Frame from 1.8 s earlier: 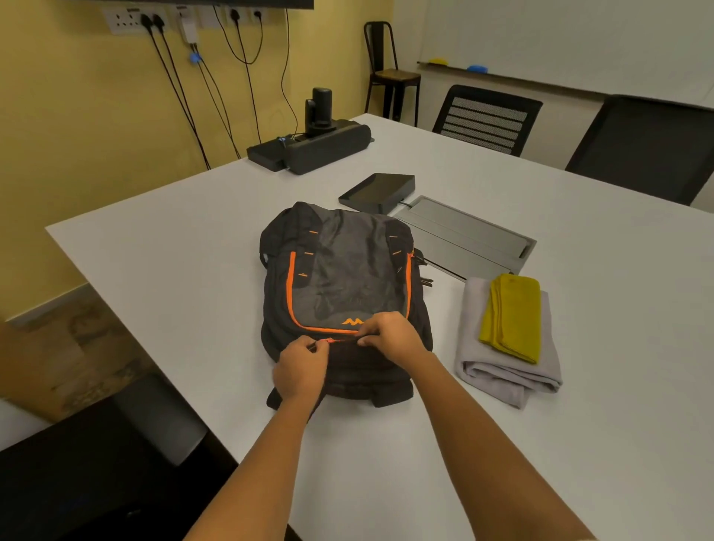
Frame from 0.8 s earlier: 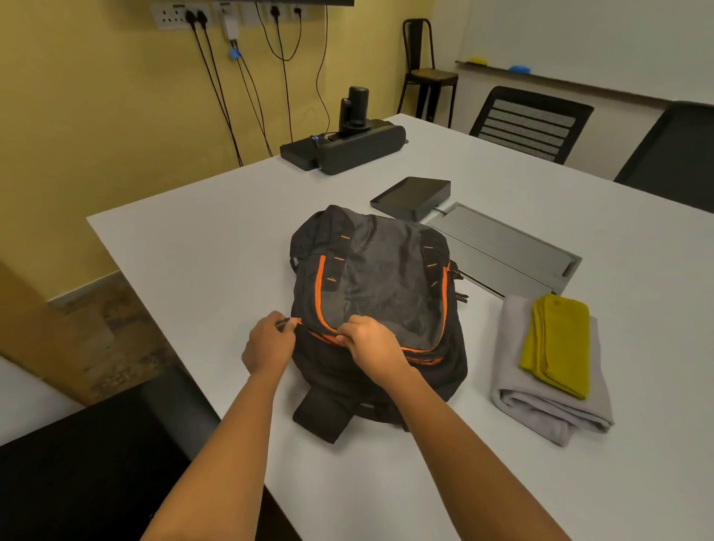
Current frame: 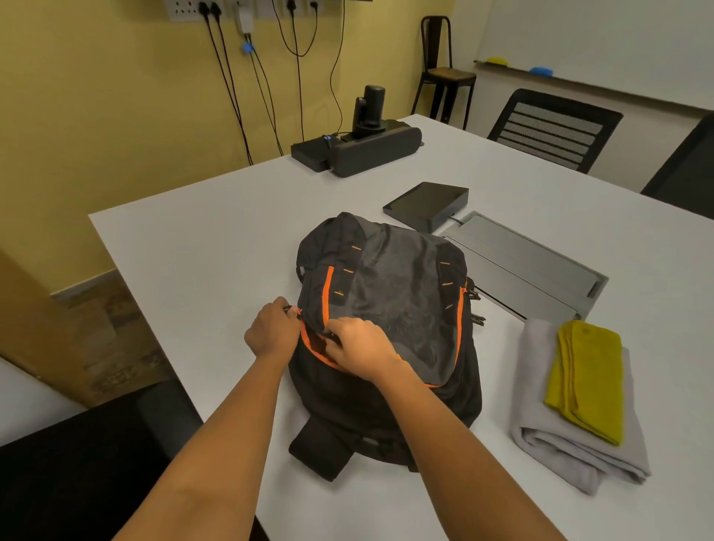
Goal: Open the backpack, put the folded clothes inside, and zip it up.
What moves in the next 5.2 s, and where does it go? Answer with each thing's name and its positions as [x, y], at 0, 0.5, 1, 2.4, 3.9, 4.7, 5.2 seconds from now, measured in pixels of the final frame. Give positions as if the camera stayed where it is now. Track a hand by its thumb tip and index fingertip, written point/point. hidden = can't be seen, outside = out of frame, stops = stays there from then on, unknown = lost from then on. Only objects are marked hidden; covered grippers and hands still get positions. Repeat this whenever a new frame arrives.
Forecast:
folded grey and yellow clothes: [581, 396] [581, 396] [581, 396] [581, 396] [581, 396] [581, 396] [610, 366]
left hand: [289, 306]/[284, 310] [295, 276]/[291, 277] [300, 267]/[294, 271] [463, 428]/[442, 390] [462, 454]/[435, 403] [475, 439]/[438, 403] [429, 388]/[425, 371]
right hand: [331, 337]/[330, 332] [332, 335]/[333, 336] [331, 336]/[330, 337] [504, 448]/[527, 395] [553, 459]/[571, 401] [556, 447]/[568, 404] [615, 387]/[616, 375]

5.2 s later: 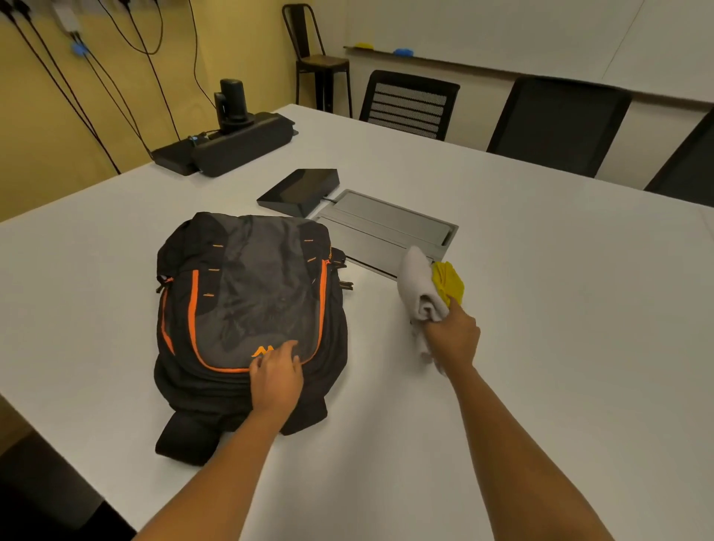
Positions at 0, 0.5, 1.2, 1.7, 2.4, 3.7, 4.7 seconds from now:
black and orange backpack: [252, 318] [251, 318] [244, 318] [246, 323] [236, 321] [227, 299] [219, 280]
folded grey and yellow clothes: [430, 296] [389, 288] [347, 260] [338, 263] [282, 277] [242, 290] [259, 295]
left hand: [294, 355]/[292, 342] [276, 366]/[275, 348] [250, 286]/[250, 296] [242, 205]/[238, 208] [232, 152]/[230, 157] [228, 120]/[233, 137] [232, 118]/[235, 135]
right hand: [425, 311]/[434, 302] [392, 297]/[410, 295] [344, 297]/[366, 263] [335, 309]/[354, 268] [289, 327]/[285, 275] [221, 262]/[236, 246] [230, 263]/[245, 245]

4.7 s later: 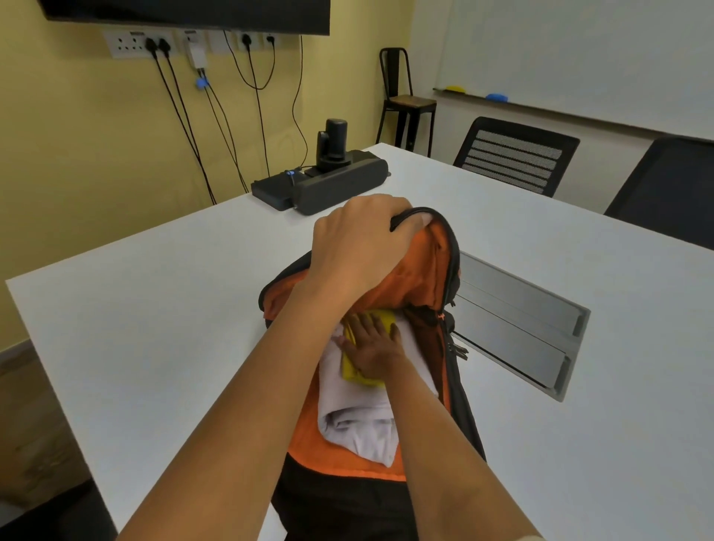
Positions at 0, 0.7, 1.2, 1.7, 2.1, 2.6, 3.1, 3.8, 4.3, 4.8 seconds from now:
black and orange backpack: [364, 399] [378, 437] [372, 436] [364, 406] [367, 407] [367, 407] [367, 407] [369, 407] stops
folded grey and yellow clothes: [368, 382] [376, 396] [385, 472] hidden hidden hidden hidden hidden hidden hidden
left hand: [426, 202]/[413, 217] [420, 274]/[404, 272] [432, 433]/[417, 415] [396, 473]/[383, 470] [355, 376]/[354, 347] [348, 389]/[348, 354] [331, 370]/[338, 350] [268, 337]/[266, 337] [263, 352]/[263, 360] [258, 405]/[258, 415]
right hand: [339, 335]/[352, 312] [365, 450]/[373, 402] [515, 385]/[497, 379] [411, 377]/[416, 355] [364, 373]/[368, 341] [357, 379]/[359, 359] [352, 355]/[362, 328] [358, 358]/[366, 332] stops

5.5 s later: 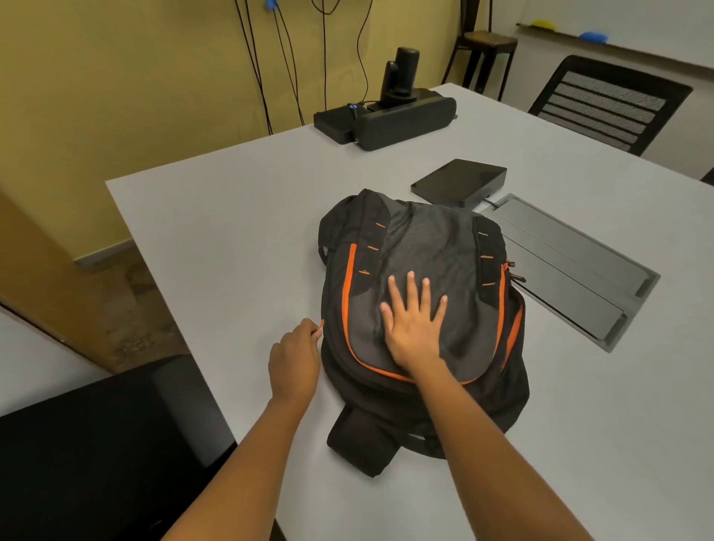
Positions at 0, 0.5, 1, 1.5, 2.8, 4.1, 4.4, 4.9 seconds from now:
left hand: [315, 331]/[310, 338] [318, 344]/[316, 347] [330, 377]/[330, 369] [339, 371]/[336, 370] [342, 347]/[336, 354] [469, 406]/[486, 382] [462, 391]/[476, 378] [470, 383]/[467, 369]
right hand: [385, 302]/[394, 277] [364, 331]/[380, 298] [375, 341]/[380, 305] [341, 375]/[337, 361] [416, 398]/[406, 389] [507, 404]/[500, 395] [511, 399]/[505, 392] [536, 371]/[531, 365]

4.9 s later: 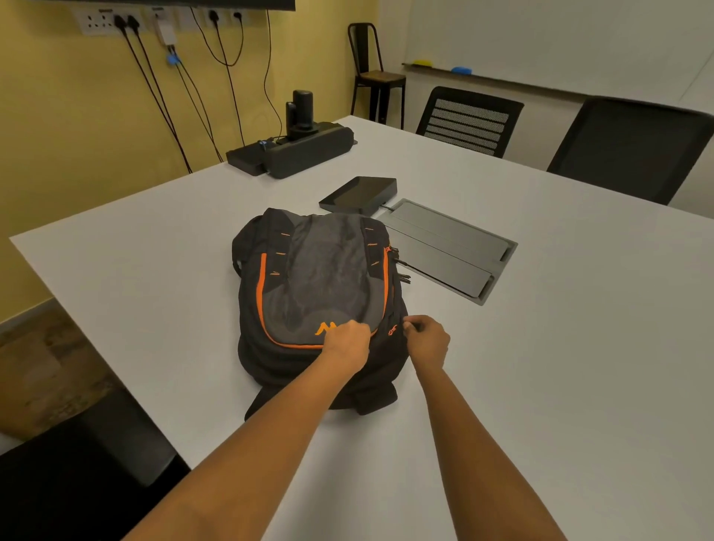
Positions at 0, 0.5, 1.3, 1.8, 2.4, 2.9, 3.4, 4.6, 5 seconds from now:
black and orange backpack: [320, 305] [321, 307] [321, 307] [320, 312] [320, 312] [315, 313] [317, 314] [319, 328] [351, 357]
left hand: [361, 341]/[360, 333] [382, 340]/[380, 334] [394, 319]/[385, 311] [389, 317]/[378, 321] [393, 293]/[385, 284] [390, 302]/[380, 299] [360, 283]/[358, 270] [344, 313]/[329, 288] [375, 346]/[363, 313]
right hand: [411, 322]/[409, 320] [413, 318]/[408, 315] [411, 300]/[408, 297] [407, 281]/[406, 278] [407, 274]/[407, 269] [401, 257]/[400, 253] [384, 263]/[408, 256] [382, 315]/[401, 288] [419, 353]/[442, 325]

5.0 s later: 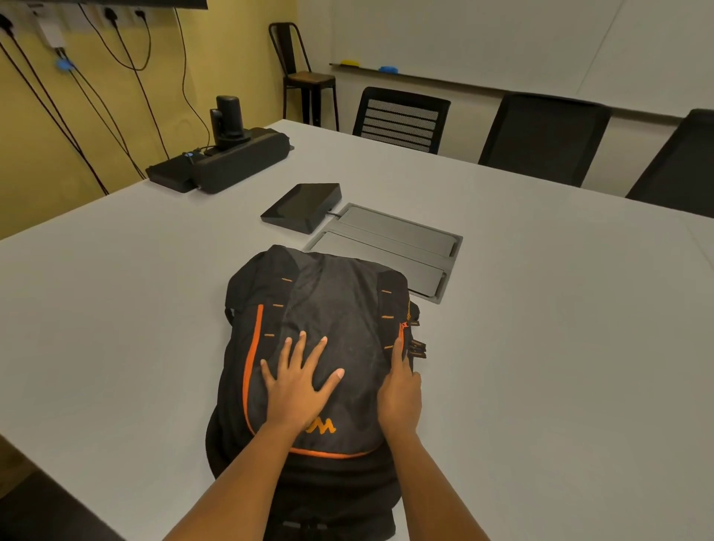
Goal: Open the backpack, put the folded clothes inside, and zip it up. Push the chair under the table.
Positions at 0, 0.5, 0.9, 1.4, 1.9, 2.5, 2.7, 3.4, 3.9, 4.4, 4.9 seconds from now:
black and orange backpack: [317, 384] [359, 399] [371, 368] [377, 335] [375, 329] [384, 329] stops
left hand: [341, 370]/[323, 335] [383, 390]/[369, 346] [393, 355]/[385, 320] [399, 323]/[392, 292] [394, 322]/[387, 291] [370, 376]/[356, 371] [365, 402]/[350, 406] outside/[287, 526] outside unknown
right hand: [386, 367]/[406, 334] [426, 402]/[457, 368] [432, 371]/[464, 344] [429, 338]/[457, 317] [434, 336]/[458, 314] [412, 394]/[423, 375] [409, 399]/[409, 407] outside/[393, 499] outside unknown

